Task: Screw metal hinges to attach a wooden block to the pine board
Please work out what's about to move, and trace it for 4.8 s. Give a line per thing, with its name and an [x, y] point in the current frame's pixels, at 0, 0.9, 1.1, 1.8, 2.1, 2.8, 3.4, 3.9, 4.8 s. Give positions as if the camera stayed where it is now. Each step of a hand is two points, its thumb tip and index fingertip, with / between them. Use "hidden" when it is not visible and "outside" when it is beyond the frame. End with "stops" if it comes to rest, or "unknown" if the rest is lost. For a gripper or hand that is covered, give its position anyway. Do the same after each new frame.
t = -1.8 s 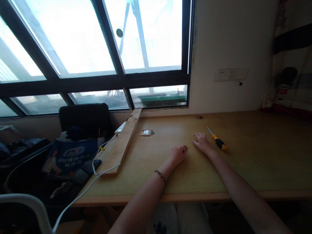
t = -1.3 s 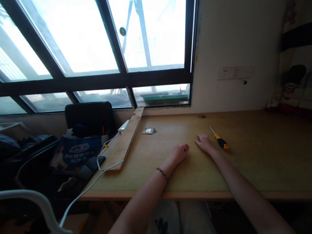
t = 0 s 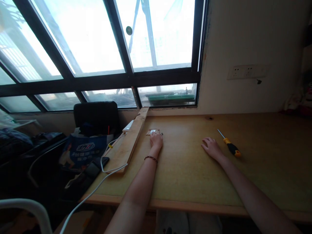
small metal screw: hidden hidden [164, 134] [194, 142] [196, 141] [197, 141] [212, 143] [212, 145] [215, 143]
left hand: [161, 134]/[160, 133] [161, 136]/[160, 137] [165, 134]/[164, 135] [195, 144]/[195, 144] [196, 144]/[196, 146] [196, 144]/[197, 146] [186, 139]/[186, 139] [159, 134]/[158, 132] [159, 135]/[158, 133]
right hand: [202, 144]/[202, 141] [202, 144]/[202, 142] [202, 143]/[201, 140] [196, 142]/[196, 141] [196, 141]/[196, 139] [196, 142]/[196, 141] [211, 144]/[212, 144] [213, 145]/[214, 146] [215, 143]/[217, 144]

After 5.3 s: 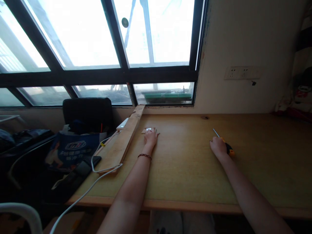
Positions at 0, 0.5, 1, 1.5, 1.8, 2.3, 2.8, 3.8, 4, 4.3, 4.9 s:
small metal screw: hidden hidden hidden hidden hidden [160, 134] [189, 140] [193, 141] [191, 140] [192, 140] [207, 140]
left hand: [158, 133]/[155, 131] [159, 133]/[159, 131] [159, 133]/[161, 132] [158, 133]/[157, 134] [158, 133]/[156, 134] [160, 134]/[158, 134] [190, 140]/[189, 142] [193, 143]/[194, 144] [191, 142]/[192, 144] [191, 144]/[193, 144] [189, 144]/[190, 144]
right hand: [211, 141]/[212, 142] [211, 140]/[213, 141] [211, 140]/[212, 142] [212, 140]/[213, 142] [212, 140]/[213, 142] [209, 139]/[210, 140] [190, 141]/[189, 141] [192, 140]/[193, 140] [191, 140]/[191, 141] [190, 141]/[190, 141] [208, 142]/[209, 143]

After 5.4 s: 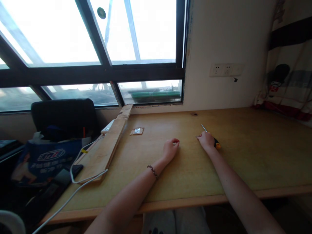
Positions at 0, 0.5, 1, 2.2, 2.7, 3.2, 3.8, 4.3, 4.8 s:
long pine board: [108, 144] [108, 144] [108, 144] hidden hidden [165, 144] [173, 140] stops
right hand: [198, 137]/[201, 137] [201, 135]/[202, 136] [201, 136]/[202, 136] [154, 187]/[151, 187] [170, 172]/[169, 174] [167, 141]/[168, 140] [176, 139]/[175, 137] [177, 138]/[176, 136] [179, 138]/[177, 136]

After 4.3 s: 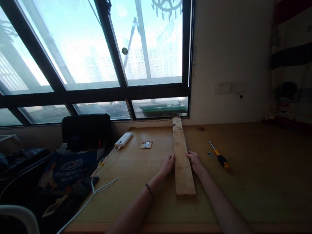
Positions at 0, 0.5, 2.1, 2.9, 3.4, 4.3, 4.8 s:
small wooden block: [146, 145] [146, 145] [146, 146] [158, 144] [178, 152] [173, 151] [173, 152]
metal hinge: [147, 145] [147, 145] [147, 145] [158, 143] [182, 152] [183, 155] [184, 155]
left hand: [176, 154]/[177, 162] [179, 158]/[179, 163] [151, 147]/[143, 145] [161, 147]/[157, 142] [183, 160]/[179, 150] [179, 154]/[178, 161] [178, 155]/[176, 162]
right hand: [185, 154]/[183, 152] [186, 154]/[184, 152] [188, 152]/[191, 151] [191, 149]/[191, 146] [182, 153]/[187, 148] [183, 155]/[184, 151] [182, 153]/[186, 153]

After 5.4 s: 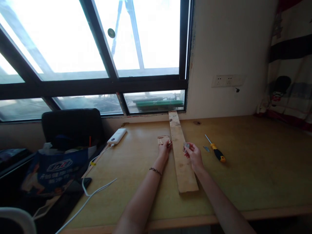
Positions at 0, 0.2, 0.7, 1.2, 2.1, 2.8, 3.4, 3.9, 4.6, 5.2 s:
metal hinge: [187, 148] [184, 148] [173, 136] stops
small metal screw: [205, 149] [205, 149] [205, 149] [205, 149] [205, 149] [205, 149] [203, 147] [203, 145] [205, 145] [172, 133]
right hand: [185, 146]/[186, 144] [184, 146]/[185, 144] [171, 135]/[173, 133] [171, 137]/[172, 133] [173, 137]/[171, 135] [207, 146]/[206, 147] [206, 148]/[206, 150] [204, 143]/[204, 144] [203, 144]/[205, 145] [172, 133]/[172, 133]

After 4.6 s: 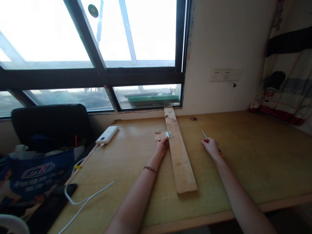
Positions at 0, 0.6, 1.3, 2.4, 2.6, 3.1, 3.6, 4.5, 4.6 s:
small metal screw: [202, 142] [169, 131] stops
right hand: [201, 141]/[203, 142] [168, 130]/[168, 130] [167, 131]/[167, 131] [167, 132]/[167, 133] [167, 133]/[167, 133] [167, 132]/[167, 133] [167, 132]/[168, 131] [205, 144]/[203, 145] [206, 144]/[204, 144]

